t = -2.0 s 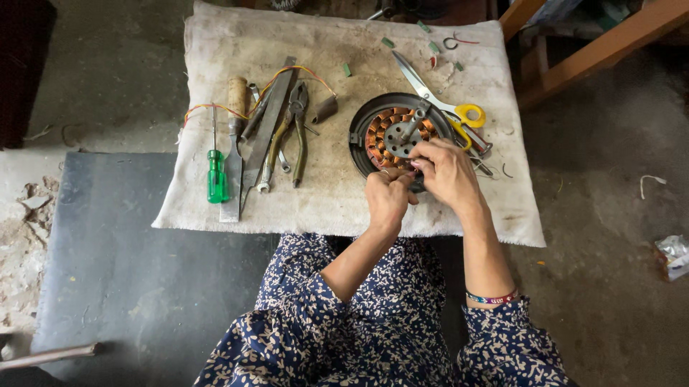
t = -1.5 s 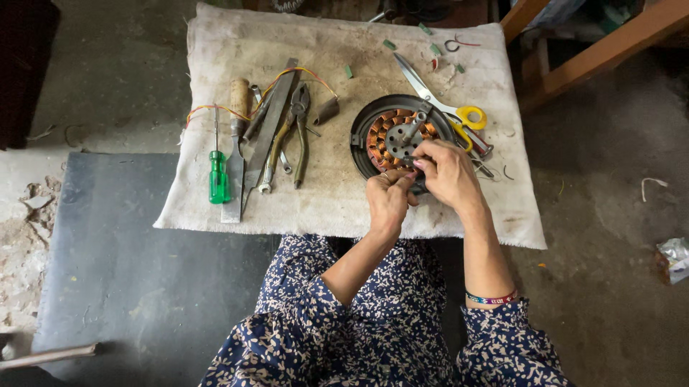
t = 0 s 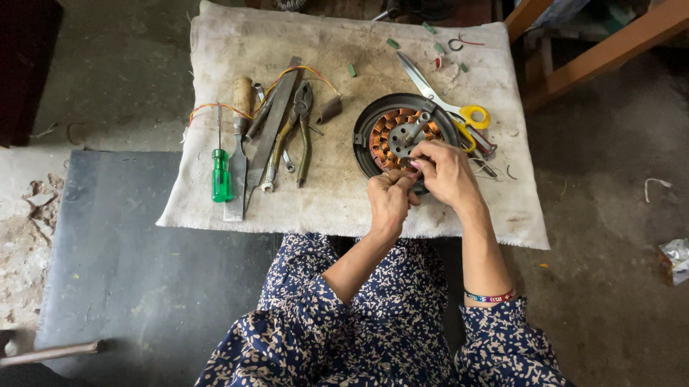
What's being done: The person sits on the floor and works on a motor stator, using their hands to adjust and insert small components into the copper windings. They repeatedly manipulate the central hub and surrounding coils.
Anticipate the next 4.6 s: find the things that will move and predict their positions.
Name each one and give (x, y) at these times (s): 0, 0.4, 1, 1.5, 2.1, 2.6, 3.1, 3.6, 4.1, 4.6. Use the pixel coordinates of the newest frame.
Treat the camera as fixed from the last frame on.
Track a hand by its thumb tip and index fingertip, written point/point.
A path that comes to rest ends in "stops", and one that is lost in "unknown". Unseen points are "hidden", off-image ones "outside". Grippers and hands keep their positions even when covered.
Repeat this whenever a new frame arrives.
small metal razor blade: (408, 159) (410, 157) (409, 158) (409, 158) (437, 144) (449, 155) (422, 169) (412, 165) (410, 158) (411, 159)
left hand: (411, 175)/(418, 176) (411, 175)/(418, 177) (412, 175)/(418, 176) (412, 176)/(420, 177) (415, 186)/(418, 182) (413, 179)/(421, 163) (416, 153)/(414, 148) (415, 149)/(415, 144) (417, 141)/(420, 139) (416, 170)/(406, 132)
right hand: (415, 161)/(416, 154) (420, 157)/(420, 152) (417, 159)/(417, 152) (417, 159)/(418, 152) (440, 149)/(440, 145) (449, 161)/(450, 160) (428, 174)/(425, 168) (416, 166)/(417, 160) (416, 160)/(415, 151) (416, 157)/(415, 151)

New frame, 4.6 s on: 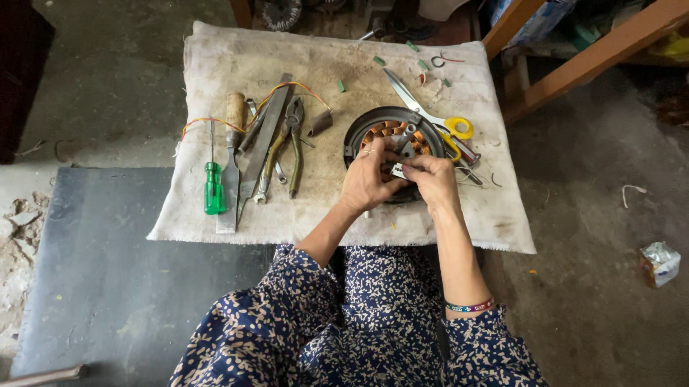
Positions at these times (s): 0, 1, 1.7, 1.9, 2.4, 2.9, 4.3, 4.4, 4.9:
small metal razor blade: (399, 171) (409, 159) (400, 172) (400, 172) (400, 171) (404, 167) (402, 169) (402, 168) (410, 156)
right hand: (403, 169)/(402, 163) (417, 158)/(416, 155) (405, 174)/(404, 163) (405, 171)/(404, 165) (403, 167)/(402, 160) (410, 165)/(407, 160) (406, 166)/(405, 161) (406, 165)/(405, 160) (419, 155)/(419, 150)

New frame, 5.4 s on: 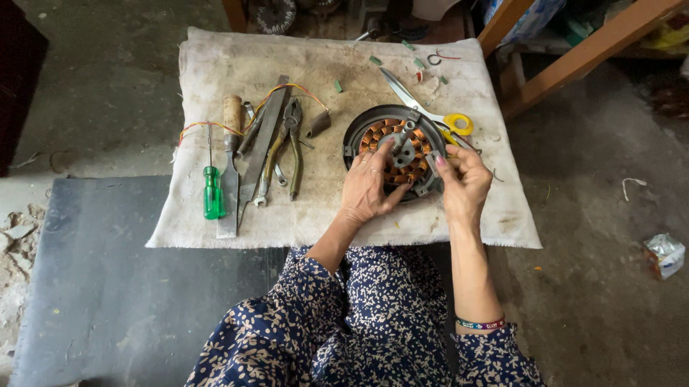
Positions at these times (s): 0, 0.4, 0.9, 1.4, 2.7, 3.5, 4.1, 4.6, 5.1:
small metal razor blade: (434, 162) (422, 161) (408, 166) (405, 162) (433, 150) (444, 120) (450, 136) (444, 146) (448, 148)
left hand: (407, 188)/(389, 138) (409, 185)/(395, 142) (391, 183)/(395, 137) (394, 181)/(393, 141) (411, 154)/(404, 153) (383, 148)/(383, 116) (381, 150)/(382, 129) (427, 196)/(413, 153) (400, 190)/(388, 159)
right hand: (438, 158)/(447, 146) (427, 165)/(432, 158) (421, 174)/(420, 168) (410, 167)/(412, 161) (433, 153)/(438, 157) (441, 125)/(448, 127) (445, 141)/(450, 144) (441, 151)/(446, 154) (445, 153)/(450, 155)

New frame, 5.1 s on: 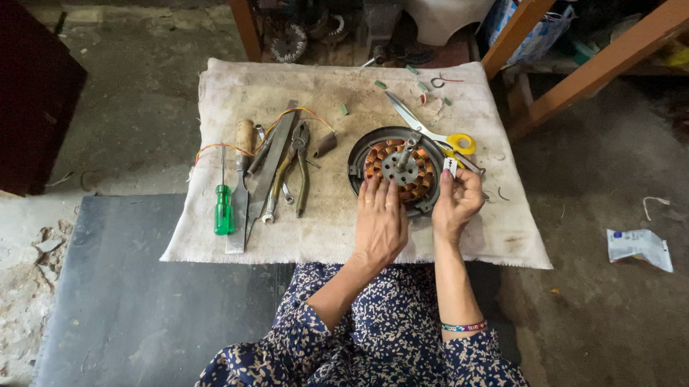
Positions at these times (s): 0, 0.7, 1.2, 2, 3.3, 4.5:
small metal razor blade: (450, 167) (411, 165) (411, 166) (411, 169) (403, 184) (387, 194)
left hand: (402, 207)/(390, 177) (387, 193)/(377, 167) (379, 189)/(373, 176) (381, 189)/(388, 181) (389, 195)/(394, 199) (391, 204)/(394, 208)
right hand: (447, 172)/(452, 174) (412, 171)/(416, 171) (409, 170)/(411, 168) (412, 173)/(413, 172) (407, 187)/(407, 182) (394, 195)/(392, 189)

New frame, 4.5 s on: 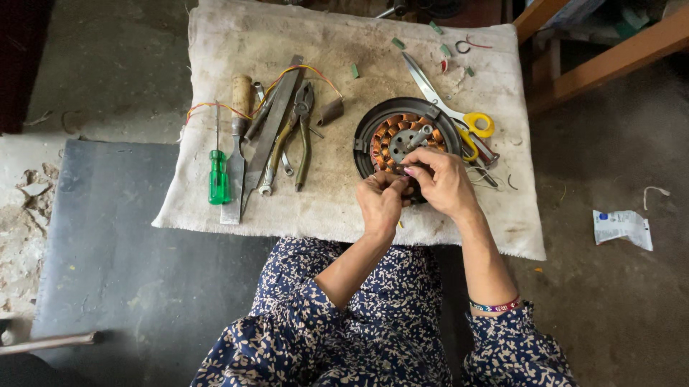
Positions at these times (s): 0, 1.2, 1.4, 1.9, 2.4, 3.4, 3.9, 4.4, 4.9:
small metal razor blade: (402, 167) (401, 162) (402, 168) (401, 169) (414, 170) (415, 166) (404, 166) (404, 164) (415, 163)
right hand: (409, 168)/(408, 161) (409, 165)/(411, 159) (410, 171)/(410, 164) (409, 170)/(408, 162) (421, 171)/(422, 165) (420, 169)/(422, 164) (411, 166)/(412, 159) (411, 165)/(410, 156) (422, 166)/(423, 161)

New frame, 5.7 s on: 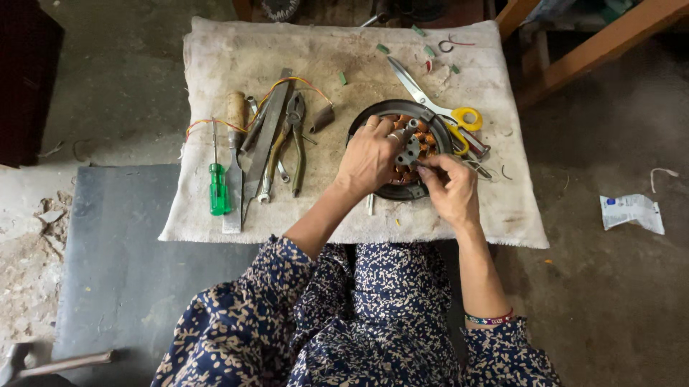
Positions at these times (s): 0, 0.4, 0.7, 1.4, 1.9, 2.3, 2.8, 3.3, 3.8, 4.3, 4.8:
small metal razor blade: (416, 164) (397, 165) (392, 164) (390, 165) (390, 163) (389, 163) (392, 157) stops
left hand: (394, 153)/(402, 135) (396, 153)/(393, 143) (396, 152)/(389, 150) (392, 150)/(388, 149) stops
right hand: (424, 169)/(424, 163) (415, 165)/(412, 159) (407, 161)/(403, 157) (402, 164)/(402, 158) (402, 163)/(400, 159) (401, 162)/(400, 160) (402, 155)/(403, 152) (402, 159)/(403, 155) (402, 161)/(405, 159) (404, 151)/(407, 151) (402, 155)/(404, 156)

